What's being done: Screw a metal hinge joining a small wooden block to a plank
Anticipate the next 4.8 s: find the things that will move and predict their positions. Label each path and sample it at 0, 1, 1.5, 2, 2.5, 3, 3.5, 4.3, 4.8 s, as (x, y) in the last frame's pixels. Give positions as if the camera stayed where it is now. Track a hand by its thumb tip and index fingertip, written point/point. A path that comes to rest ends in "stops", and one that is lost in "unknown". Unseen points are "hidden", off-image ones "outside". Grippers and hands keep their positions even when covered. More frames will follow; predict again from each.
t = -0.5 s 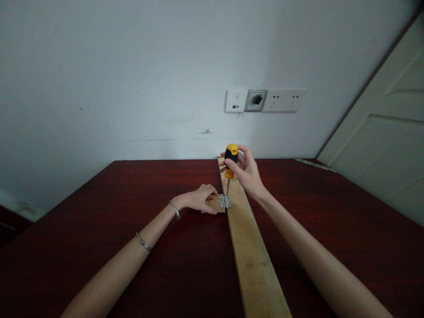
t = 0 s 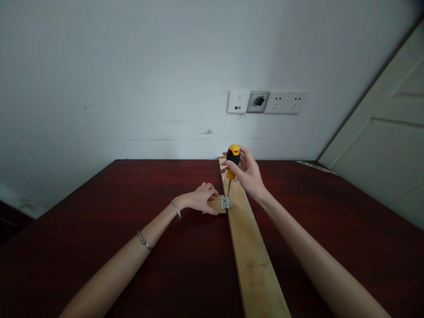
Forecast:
right hand: (227, 162)/(233, 150) (233, 159)/(234, 154) (230, 161)/(235, 153) (233, 160)/(234, 153) (240, 154)/(233, 152) (238, 156)/(234, 151) (231, 161)/(238, 151) (232, 159)/(234, 152) (235, 158)/(236, 154)

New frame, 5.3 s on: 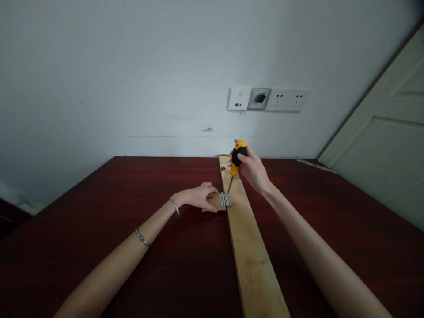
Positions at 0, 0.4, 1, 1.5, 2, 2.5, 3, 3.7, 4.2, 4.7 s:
right hand: (236, 154)/(234, 146) (231, 157)/(235, 148) (227, 160)/(234, 151) (238, 153)/(234, 149) (231, 158)/(240, 148) (233, 159)/(230, 148) (231, 160)/(232, 146) stops

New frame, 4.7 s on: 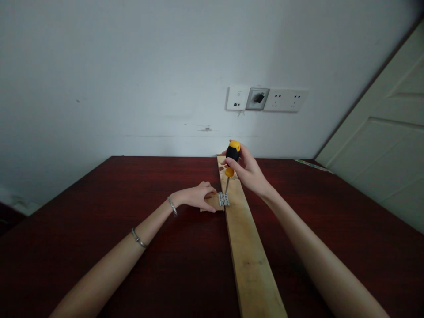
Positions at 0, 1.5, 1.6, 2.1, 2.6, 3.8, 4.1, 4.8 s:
right hand: (227, 160)/(228, 147) (228, 157)/(235, 150) (233, 153)/(232, 148) (232, 154)/(233, 150) (234, 156)/(230, 144) (228, 159)/(236, 151) (236, 154)/(232, 142) (228, 159)/(231, 147)

